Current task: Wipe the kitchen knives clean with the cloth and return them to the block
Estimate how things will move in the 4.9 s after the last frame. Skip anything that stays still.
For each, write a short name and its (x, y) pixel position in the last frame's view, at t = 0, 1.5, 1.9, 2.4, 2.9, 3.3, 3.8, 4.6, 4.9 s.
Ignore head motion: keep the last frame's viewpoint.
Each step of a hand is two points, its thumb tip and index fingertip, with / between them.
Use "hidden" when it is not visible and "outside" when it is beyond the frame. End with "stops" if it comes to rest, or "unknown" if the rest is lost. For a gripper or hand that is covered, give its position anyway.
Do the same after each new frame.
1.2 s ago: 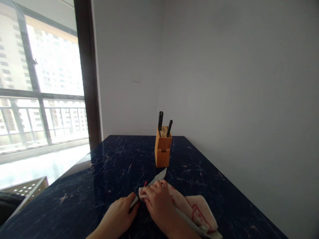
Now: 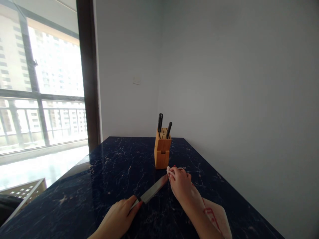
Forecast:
kitchen knife with steel blade: (151, 192) (150, 186) (152, 184) (151, 185) (148, 193) (150, 192) (149, 191) (150, 185) (149, 192)
white cloth with red pattern: (205, 208) (191, 211) (192, 211) (191, 211) (196, 210) (203, 208) (205, 207) (193, 209) (200, 208)
right hand: (172, 173)/(172, 172) (150, 196)/(143, 199) (149, 193)/(146, 194) (150, 194)/(145, 197) (156, 186)/(153, 186) (169, 174)/(167, 174) (169, 177)/(167, 174) (154, 191)/(150, 192) (165, 179)/(161, 178)

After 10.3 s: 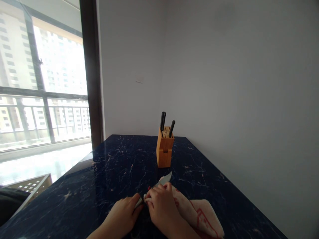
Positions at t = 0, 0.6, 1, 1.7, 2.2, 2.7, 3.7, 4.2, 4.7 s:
kitchen knife with steel blade: (156, 186) (155, 185) (149, 194) (155, 185) (152, 192) (153, 192) (154, 185) stops
white cloth with red pattern: (193, 211) (193, 211) (196, 211) (194, 211) (202, 209) (211, 209) (194, 211) stops
right hand: (150, 200)/(147, 201) (152, 197)/(148, 199) (158, 188)/(153, 190) (150, 195)/(146, 195) (164, 179)/(162, 180) (175, 174)/(174, 173) (148, 196)/(145, 195) (149, 196)/(145, 197) (149, 198)/(146, 200)

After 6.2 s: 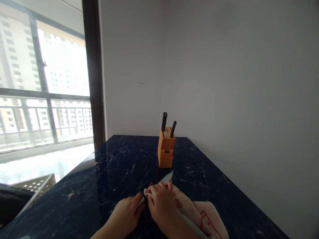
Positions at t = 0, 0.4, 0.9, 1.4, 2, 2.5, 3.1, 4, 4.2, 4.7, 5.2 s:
kitchen knife with steel blade: (156, 185) (156, 185) (154, 192) (154, 192) (152, 190) (155, 185) stops
white cloth with red pattern: (196, 212) (197, 212) (205, 210) (212, 210) (199, 209) (197, 210) (196, 212) (195, 215) stops
right hand: (151, 195)/(147, 195) (155, 195)/(151, 195) (169, 176)/(166, 177) (175, 175)/(173, 176) (157, 198)/(155, 196) (155, 194)/(151, 194) (153, 198)/(149, 199) (152, 198)/(150, 202) (152, 195)/(150, 197) (152, 196)/(148, 199) (152, 200)/(150, 202)

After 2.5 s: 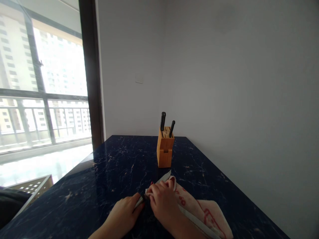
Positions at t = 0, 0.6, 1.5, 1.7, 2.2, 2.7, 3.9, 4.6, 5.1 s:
kitchen knife with steel blade: (154, 185) (154, 185) (155, 186) (156, 184) (156, 185) (155, 186) (151, 193) (153, 191) (154, 185)
white cloth with red pattern: (196, 209) (195, 211) (194, 214) (194, 214) (194, 215) (194, 214) (200, 213) (208, 209) (197, 209)
right hand: (154, 194)/(150, 194) (152, 198)/(148, 199) (151, 197)/(149, 201) (151, 194)/(148, 197) (151, 196)/(147, 199) (151, 200)/(149, 202) (161, 182)/(157, 184) (172, 178)/(168, 178) (155, 199)/(151, 198)

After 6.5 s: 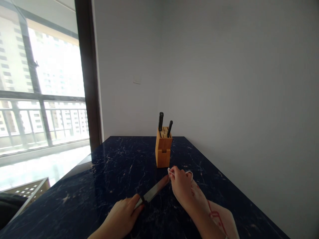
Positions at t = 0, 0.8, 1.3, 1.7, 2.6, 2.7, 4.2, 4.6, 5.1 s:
kitchen knife with steel blade: (152, 192) (153, 185) (154, 184) (151, 192) (155, 184) (155, 184) (150, 187) (143, 172) (143, 168)
white cloth with red pattern: (207, 207) (195, 207) (193, 209) (201, 208) (193, 210) (193, 211) (201, 207) stops
left hand: (142, 203)/(141, 205) (140, 203)/(141, 204) (142, 203)/(142, 204) (141, 202)/(141, 204) (141, 203)/(142, 204) (142, 203)/(142, 205) (142, 196)/(140, 204) (137, 187)/(135, 187) (136, 186)/(136, 184)
right hand: (173, 172)/(172, 173) (151, 202)/(148, 201) (151, 198)/(148, 197) (165, 178)/(163, 179) (151, 196)/(148, 197) (150, 198)/(147, 199) (162, 186)/(160, 184) (165, 180)/(164, 178) (166, 181)/(164, 179)

